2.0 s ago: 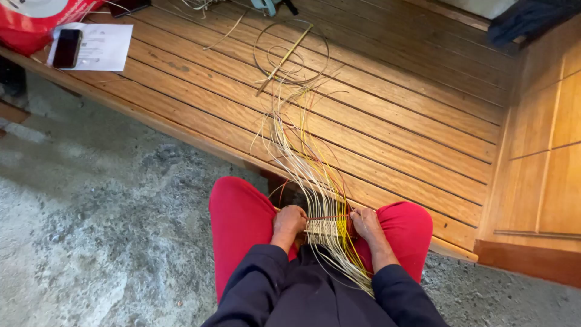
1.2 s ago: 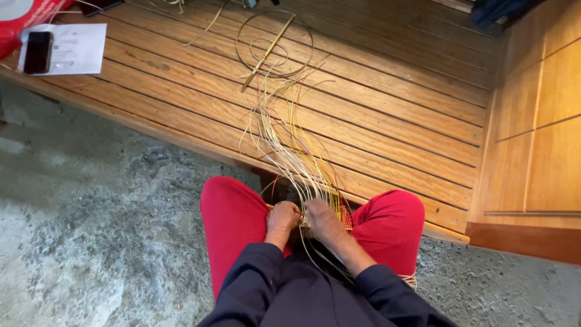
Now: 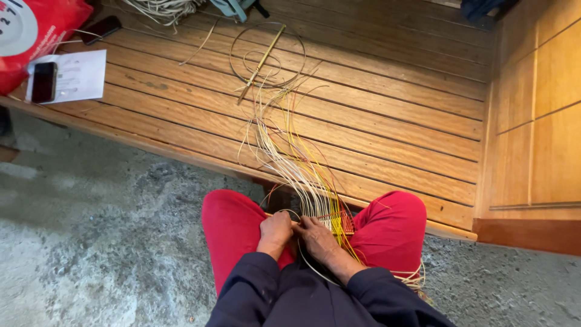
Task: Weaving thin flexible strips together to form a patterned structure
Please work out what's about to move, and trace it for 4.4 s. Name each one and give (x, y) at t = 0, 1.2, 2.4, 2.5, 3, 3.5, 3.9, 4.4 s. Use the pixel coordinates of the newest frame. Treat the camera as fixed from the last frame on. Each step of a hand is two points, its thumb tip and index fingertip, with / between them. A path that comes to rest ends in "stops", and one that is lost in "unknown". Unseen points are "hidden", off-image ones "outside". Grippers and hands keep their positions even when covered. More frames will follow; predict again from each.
left hand: (289, 226)/(286, 222) (196, 285)/(196, 281) (183, 246)/(172, 241) (178, 218)/(175, 215) (303, 222)/(300, 222) stops
right hand: (302, 233)/(293, 230) (294, 237)/(290, 230) (294, 235)/(292, 226) (295, 238)/(292, 226) (302, 246)/(292, 234) (303, 252)/(294, 238) (323, 241)/(313, 234) (306, 248)/(293, 244)

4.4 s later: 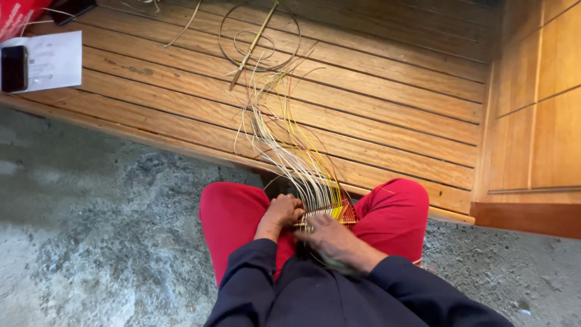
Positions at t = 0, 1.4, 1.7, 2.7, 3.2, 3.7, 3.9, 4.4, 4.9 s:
partly woven band of cream, yellow and red strips: (318, 198) (304, 190) (303, 188) (304, 188) (302, 181) (305, 188) (302, 186) (304, 187) (303, 182)
right hand: (309, 239)/(296, 235) (301, 220)/(304, 213) (300, 215)/(302, 209) (300, 221)/(306, 214) (304, 203)/(306, 192) (308, 213)/(309, 208) (309, 205)/(305, 198) (307, 215)/(308, 205) (306, 206)/(307, 197)

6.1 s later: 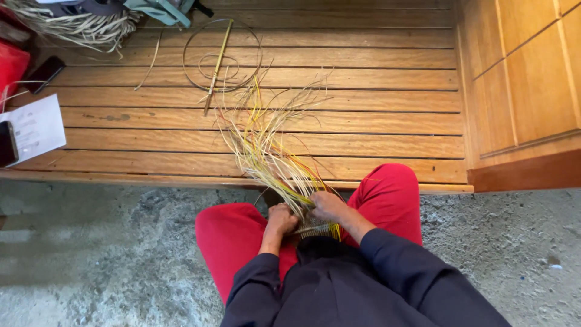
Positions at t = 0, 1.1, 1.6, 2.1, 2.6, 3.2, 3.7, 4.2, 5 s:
left hand: (300, 212)/(291, 213) (306, 211)/(297, 214) (313, 215)/(300, 209) (302, 210)/(296, 213) (314, 214)/(307, 212) (317, 212)/(312, 210) (306, 211)/(301, 213) (295, 194)/(308, 199) (310, 207)/(306, 209)

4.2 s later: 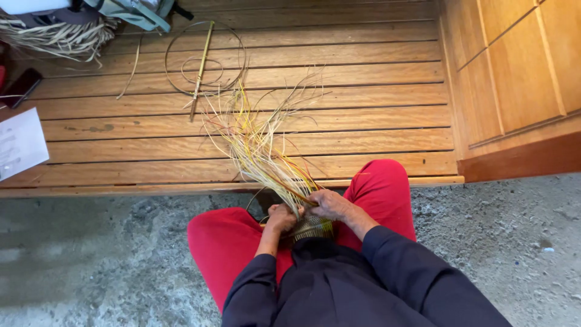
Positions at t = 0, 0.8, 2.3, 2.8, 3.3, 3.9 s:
left hand: (287, 196)/(299, 199) (302, 208)/(299, 210) (309, 198)/(294, 193) (306, 199)/(300, 205) (313, 201)/(300, 193) (313, 205)/(304, 206)
right hand: (306, 214)/(307, 207) (300, 210)/(308, 205) (309, 201)/(312, 198) (303, 203)/(311, 196) (310, 202)/(314, 200) (306, 199)/(313, 198)

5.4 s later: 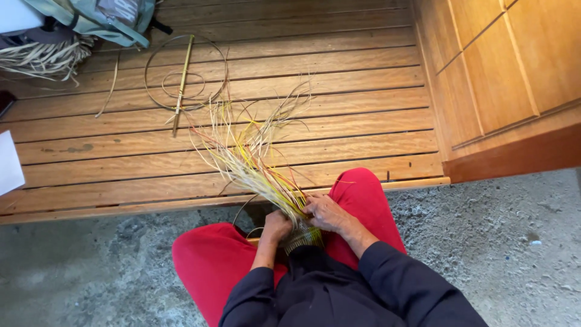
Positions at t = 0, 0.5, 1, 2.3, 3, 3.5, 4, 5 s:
left hand: (294, 216)/(291, 219) (294, 216)/(292, 217) (301, 219)/(294, 214) (311, 221)/(295, 206) (309, 220)/(294, 205) (300, 212)/(299, 213) (286, 198)/(297, 205) (307, 214)/(302, 215)
right hand: (304, 223)/(304, 217) (302, 210)/(308, 205) (302, 215)/(305, 210) (299, 206)/(303, 202) (306, 206)/(307, 203) (310, 216)/(311, 211) (305, 206)/(308, 203) (309, 206)/(313, 203)

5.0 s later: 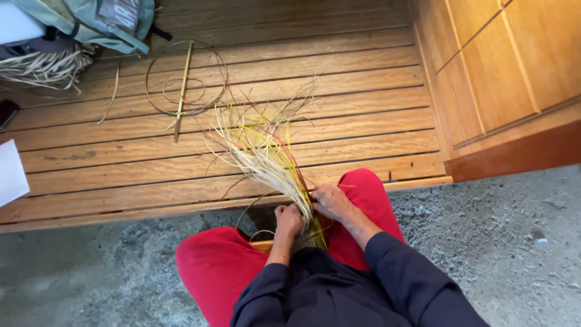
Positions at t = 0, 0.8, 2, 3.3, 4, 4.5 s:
left hand: (308, 214)/(303, 214) (315, 213)/(307, 205) (312, 207)/(305, 209) (315, 199)/(319, 203) (307, 200)/(307, 205) (309, 200)/(311, 201)

